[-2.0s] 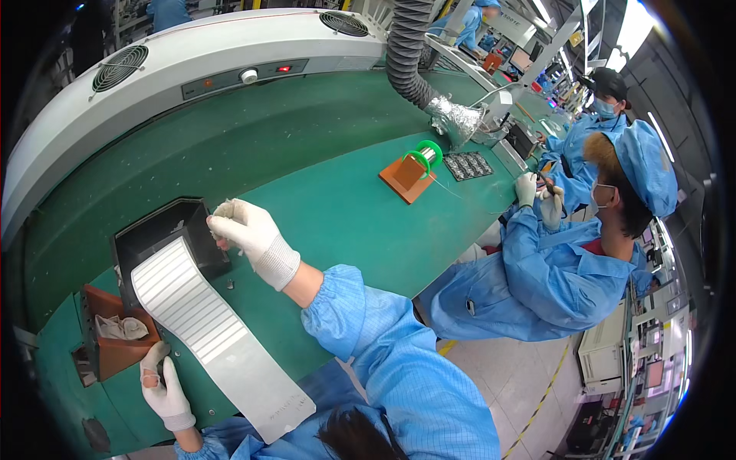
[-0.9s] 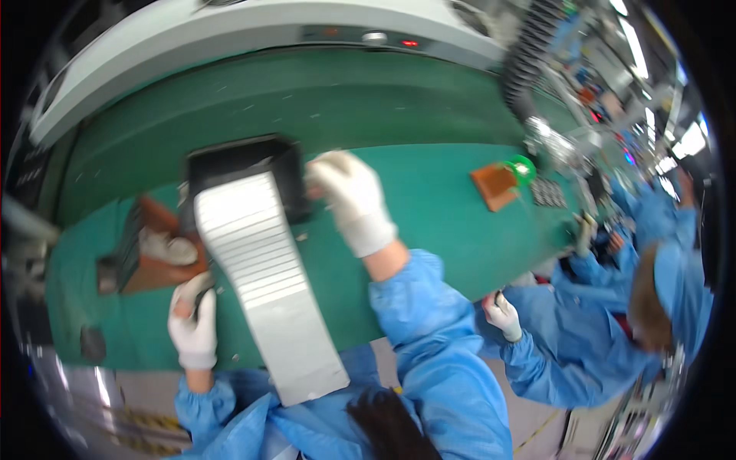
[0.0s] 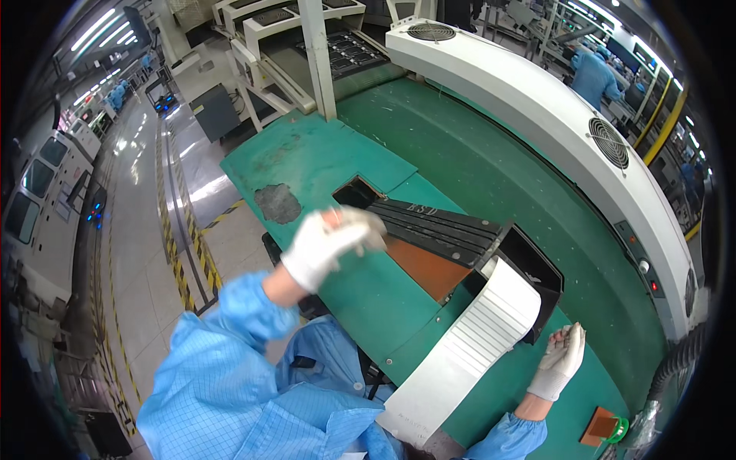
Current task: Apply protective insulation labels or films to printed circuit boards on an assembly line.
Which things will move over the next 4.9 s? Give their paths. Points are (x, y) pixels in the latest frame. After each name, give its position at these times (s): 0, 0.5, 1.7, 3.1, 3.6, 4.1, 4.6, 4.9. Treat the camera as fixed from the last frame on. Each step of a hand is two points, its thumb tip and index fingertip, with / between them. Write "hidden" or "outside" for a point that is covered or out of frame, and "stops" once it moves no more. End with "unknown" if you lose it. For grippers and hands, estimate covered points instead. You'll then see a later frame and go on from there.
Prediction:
black circuit board panel: (343, 53) (343, 53) (349, 63) (362, 102) (312, 145) (290, 166) (299, 184) (299, 184)
black carrier tray: (343, 55) (343, 55) (350, 64) (349, 105) (243, 170) (288, 172) (295, 188) (295, 188)
left hand: (366, 233)/(376, 229) (360, 100)/(357, 93) (348, 96)/(348, 91) (337, 123)/(320, 108) (286, 146)/(294, 137) (374, 140)/(376, 141) (323, 123)/(311, 124) (220, 169)/(214, 168)
right hand: (579, 326)/(572, 326) (585, 332)/(567, 333) (580, 339)/(565, 339) (568, 321)/(555, 325) (584, 320)/(570, 324) (586, 322)/(571, 324) (596, 330)/(581, 330) (484, 314)/(479, 306)

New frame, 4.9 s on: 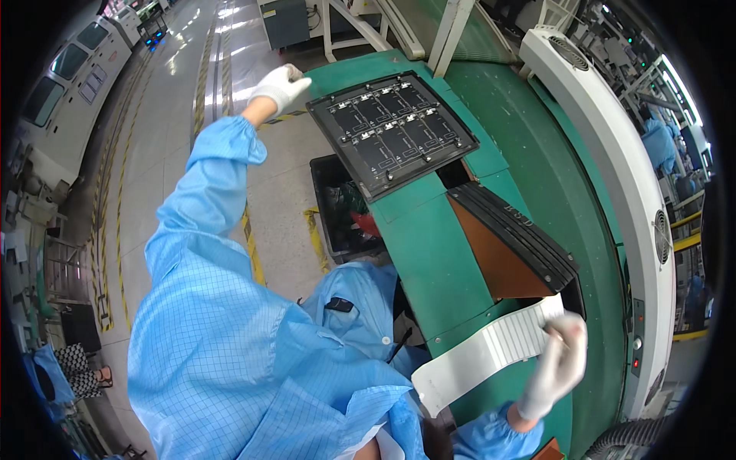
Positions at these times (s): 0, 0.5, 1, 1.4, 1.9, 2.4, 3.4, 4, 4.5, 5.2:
black circuit board panel: (391, 127) (391, 127) (391, 127) (391, 127) (391, 127) (391, 127) (391, 127) (391, 127) (403, 138) (408, 129)
left hand: (311, 81)/(299, 78) (328, 100)/(316, 92) (331, 103)/(329, 94) (358, 96)/(356, 89) (344, 156)/(343, 145) (362, 85)/(353, 78) (403, 85)/(394, 76) (422, 94)/(422, 80) (433, 103)/(438, 97) (431, 97)/(422, 92)
right hand: (548, 336)/(548, 329) (371, 207)/(391, 171) (373, 201)/(386, 181) (415, 177)/(429, 157) (417, 173)/(426, 165) (453, 153)/(458, 141) (420, 182)/(433, 168) (424, 244)/(438, 215) (459, 296)/(477, 258) (534, 350)/(553, 312)

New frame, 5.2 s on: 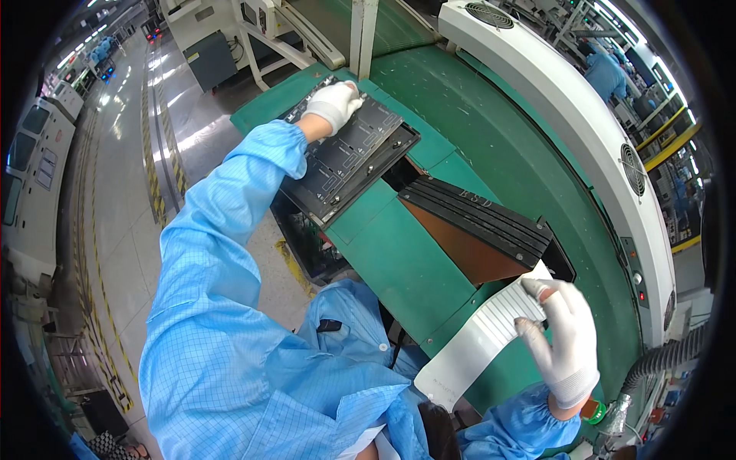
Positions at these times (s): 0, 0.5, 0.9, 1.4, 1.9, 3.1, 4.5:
black circuit board panel: (343, 144) (386, 151) (462, 111) (483, 159) (499, 172) (525, 120) (481, 145)
black carrier tray: (343, 159) (343, 159) (343, 159) (331, 134) stops
left hand: (360, 102)/(350, 99) (416, 127)/(419, 113) (357, 222)/(360, 191) (342, 197)/(351, 185) (356, 189)/(360, 175) (441, 130)/(458, 135) (410, 262)/(420, 259)
right hand: (523, 330)/(532, 289) (415, 110)/(429, 133) (541, 115)/(533, 139) (535, 180)/(529, 174) (545, 180)/(540, 191) (568, 190)/(564, 173) (532, 118)/(533, 124)

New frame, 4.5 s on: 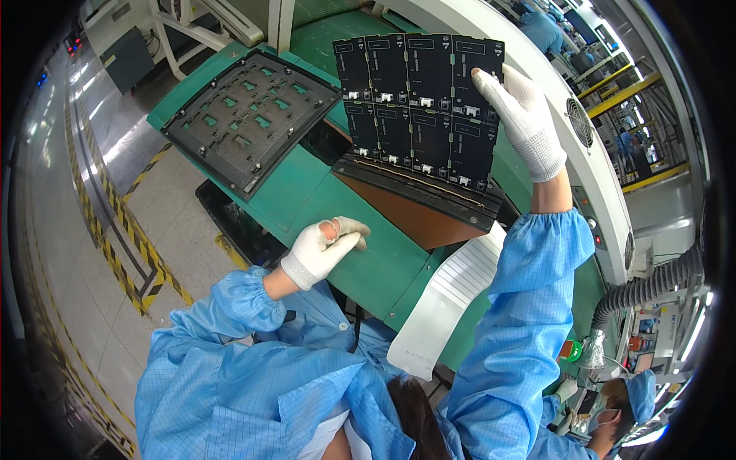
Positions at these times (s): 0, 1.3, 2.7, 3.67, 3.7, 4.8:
black circuit board panel: (416, 107) (435, 123) (508, 327) stops
long white label sheet: (446, 299) (446, 299) (467, 281) (493, 284) (495, 283) (482, 280)
left hand: (354, 239)/(364, 233) (355, 245)/(364, 238) (460, 263)/(459, 261) (474, 318)/(493, 293) (477, 316)/(494, 291) (465, 324)/(473, 305)
right hand: (474, 76)/(474, 81) (488, 91)/(491, 112) (480, 379)/(483, 373) (508, 337)/(518, 319) (513, 340)/(529, 321) (488, 334)/(495, 327)

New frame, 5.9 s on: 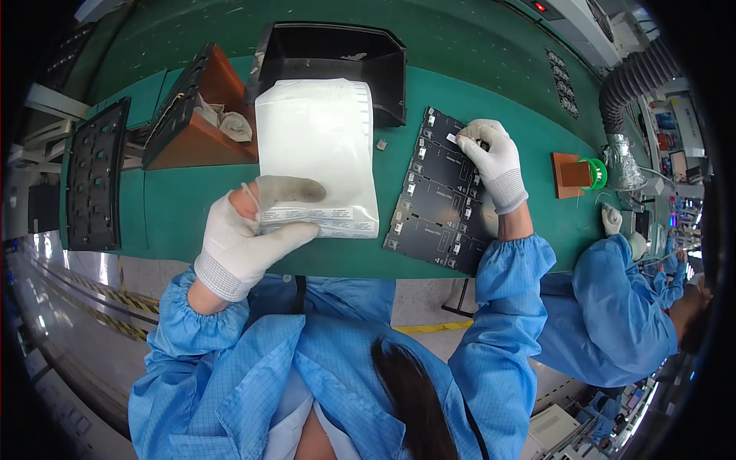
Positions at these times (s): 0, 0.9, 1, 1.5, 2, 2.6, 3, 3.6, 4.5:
long white label sheet: (316, 159) (315, 158) (317, 155) (320, 154) (324, 154) (317, 169) (317, 168) (317, 167) (317, 174)
left hand: (310, 235)/(310, 193) (311, 231)/(311, 190) (313, 229)/(315, 188) (324, 227)/(331, 189) (330, 231)/(330, 194) (313, 249)/(309, 211) unknown
right hand: (460, 142)/(462, 139) (453, 141)/(459, 141) (454, 142)/(464, 137) (383, 217)/(381, 203) (397, 214)/(398, 205) (452, 177)/(453, 170) (452, 176)/(453, 171) (454, 174)/(468, 165) (451, 210)/(449, 209)

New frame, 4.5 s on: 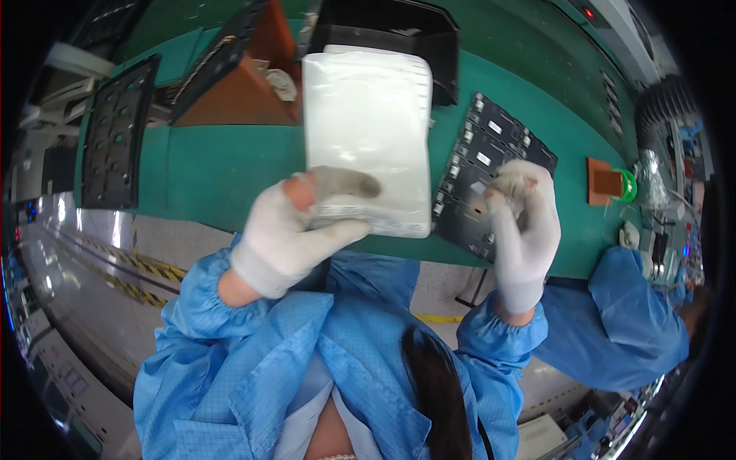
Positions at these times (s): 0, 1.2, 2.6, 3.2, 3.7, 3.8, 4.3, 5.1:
long white label sheet: (368, 140) (363, 153) (362, 167) (356, 166) (344, 161) (344, 158) (402, 153) (392, 138)
left hand: (364, 230)/(369, 190) (355, 248)/(359, 208) (347, 265)/(354, 223) (338, 262)/(343, 221) (322, 265)/(327, 220) (318, 261)/(324, 217) (384, 255)/(398, 209) (384, 248)/(401, 204)
right hand: (497, 197)/(496, 196) (478, 198)/(484, 197) (470, 239)/(471, 234) (467, 237)/(468, 232) (451, 235)/(460, 235) (445, 239)/(457, 235) (484, 258)/(501, 229) (391, 243)/(398, 237)

